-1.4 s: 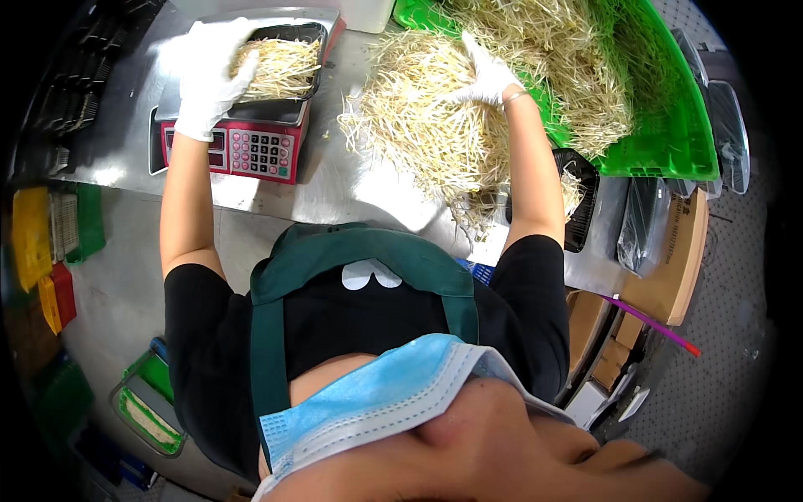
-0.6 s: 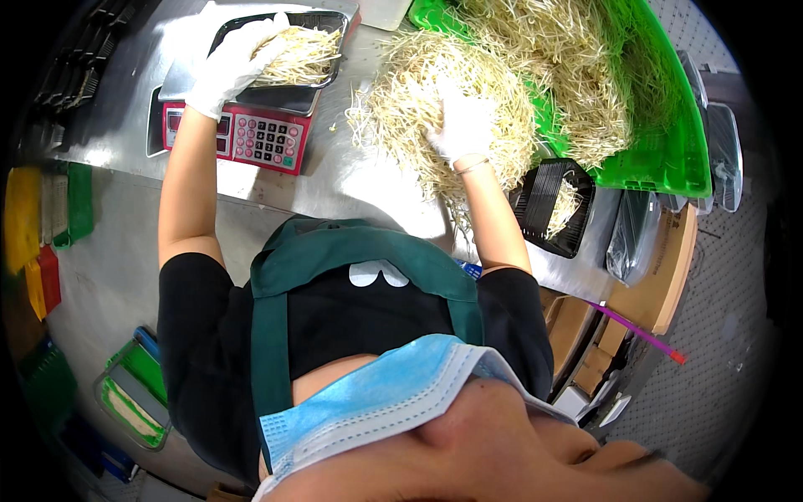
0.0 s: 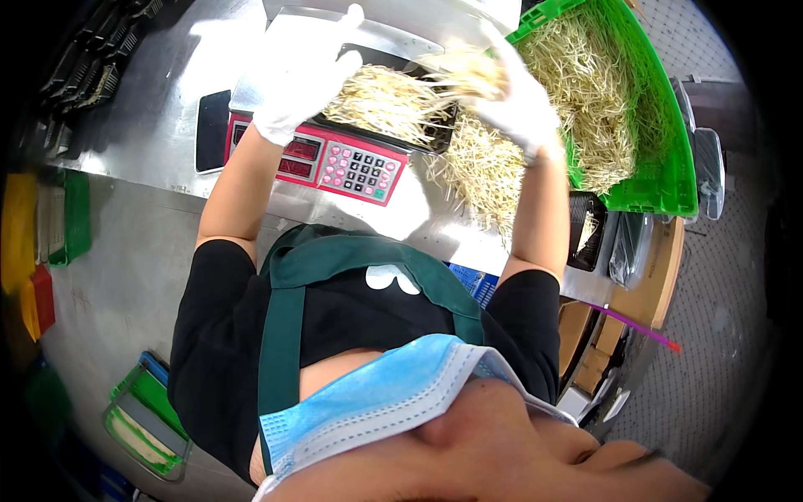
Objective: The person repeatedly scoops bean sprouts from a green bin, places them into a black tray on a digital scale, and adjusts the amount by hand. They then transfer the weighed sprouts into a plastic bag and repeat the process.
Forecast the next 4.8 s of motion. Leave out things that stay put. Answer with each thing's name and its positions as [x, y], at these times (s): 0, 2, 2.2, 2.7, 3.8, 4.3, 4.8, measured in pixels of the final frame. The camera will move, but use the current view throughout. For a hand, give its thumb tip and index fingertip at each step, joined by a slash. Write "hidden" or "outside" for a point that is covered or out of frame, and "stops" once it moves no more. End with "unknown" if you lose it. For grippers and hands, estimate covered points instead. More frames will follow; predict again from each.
black plastic tray: [383, 100] [367, 99] [366, 99] [364, 95] [361, 106] [361, 106] [362, 99]
handful of bean sprouts: [464, 73] [391, 101] [391, 95] [369, 88] hidden hidden hidden
left hand: [354, 59]/[359, 24] [377, 115]/[397, 56] [373, 115]/[368, 56] [327, 87]/[327, 47] [298, 60]/[304, 49] [335, 84]/[341, 58] [375, 126]/[384, 69]
right hand: [459, 96]/[469, 34] [414, 122]/[408, 71] [434, 114]/[430, 86] [417, 62]/[413, 48] [452, 109]/[458, 76] [477, 110]/[479, 89] [366, 99]/[375, 72]

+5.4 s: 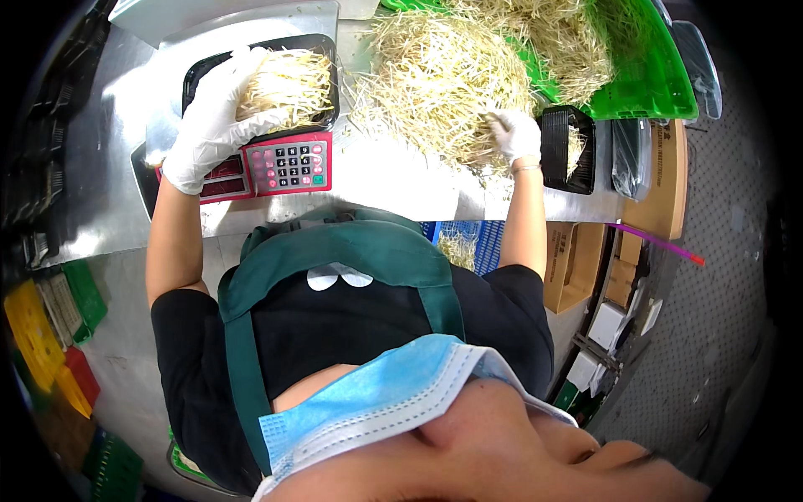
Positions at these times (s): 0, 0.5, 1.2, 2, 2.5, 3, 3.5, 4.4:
black plastic tray: [263, 88] [271, 91] [274, 88] [272, 91] [271, 85] [258, 88] [222, 93] [265, 85]
black plastic tray: [575, 151] [575, 151] [569, 154] [564, 156] stops
left hand: [275, 114]/[266, 56] [264, 106]/[239, 35] [278, 101]/[286, 42] [130, 142]/[109, 121] [294, 114]/[286, 37] [296, 116]/[288, 43] [230, 130]/[183, 48] [221, 52]/[220, 41]
right hand: [486, 119]/[489, 106] [378, 30]/[371, 14] [556, 172]/[569, 173] [536, 108]/[542, 86] [268, 96]/[290, 40] outside outside [329, 33]/[334, 34]

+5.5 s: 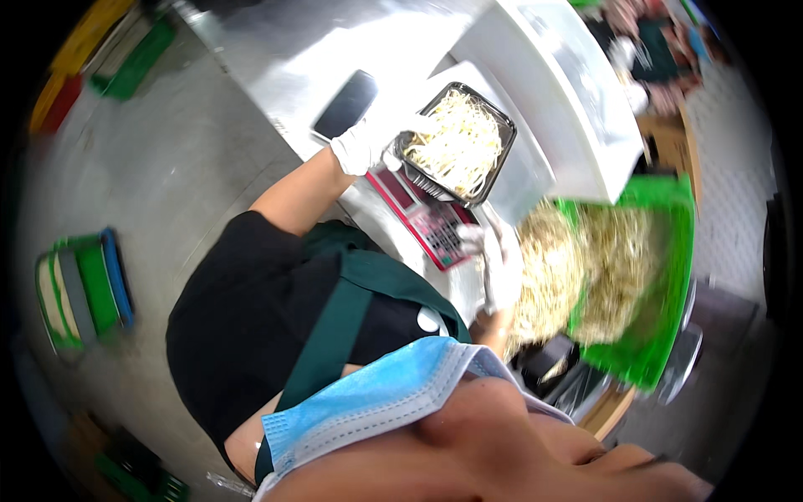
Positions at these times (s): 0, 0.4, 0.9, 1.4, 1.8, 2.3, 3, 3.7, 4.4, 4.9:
black plastic tray: [457, 143] [225, 15] outside hidden hidden hidden hidden hidden hidden hidden
black plastic tray: [553, 365] [560, 368] [567, 372] [573, 375] [516, 221] [516, 188] [516, 188] [516, 188] [520, 213] [515, 220]
clear plastic lid: [459, 141] [226, 14] hidden hidden hidden hidden hidden hidden hidden hidden
handful of bean sprouts: hidden hidden hidden hidden hidden [526, 289] [519, 286] [500, 281] [553, 303] [501, 203]
left hand: [425, 126]/[433, 132] [237, 26]/[237, 29] [259, 21]/[259, 18] [433, 114]/[438, 96] [509, 186]/[506, 171] [490, 301]/[532, 280] [488, 275]/[518, 255] [466, 286]/[468, 282] [483, 174]/[499, 158] [502, 185]/[512, 156]
right hand: [490, 231]/[489, 212] [534, 279]/[539, 267] [555, 350]/[561, 349] [550, 371]/[553, 377] [515, 285]/[551, 269] [507, 292]/[536, 278] [529, 310]/[552, 293] [468, 280]/[521, 268] [531, 300]/[576, 289] [492, 220]/[523, 187]

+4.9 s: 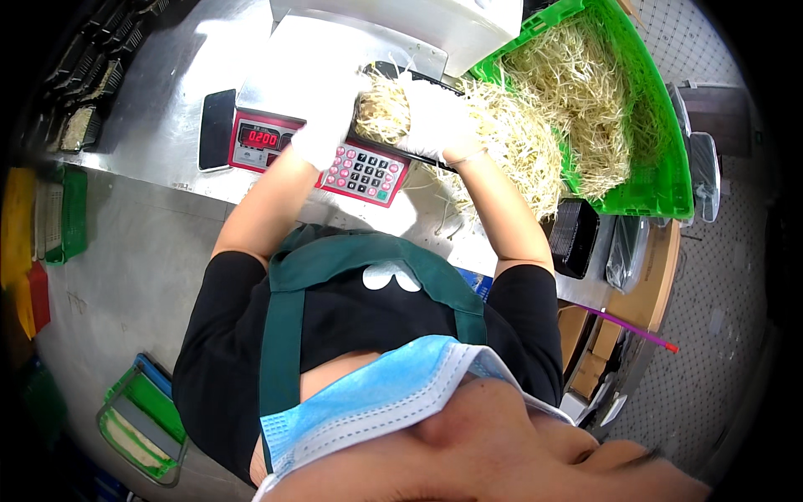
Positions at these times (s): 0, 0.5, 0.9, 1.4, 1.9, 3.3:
handful of bean sprouts: [391, 109] [436, 121] [428, 114] [388, 109] [410, 117] [413, 116]
handful of bean sprouts: hidden hidden hidden [448, 86] [429, 114] [421, 115]
left hand: [375, 93]/[372, 62] [419, 131]/[427, 75] [410, 132]/[420, 68] [387, 77]/[385, 25] [411, 126]/[426, 79] [401, 110]/[415, 55]
right hand: [392, 130]/[401, 80] [459, 149]/[462, 93] [474, 118]/[468, 91] [461, 111]/[464, 63] [421, 141]/[428, 85] [611, 226]/[616, 217]

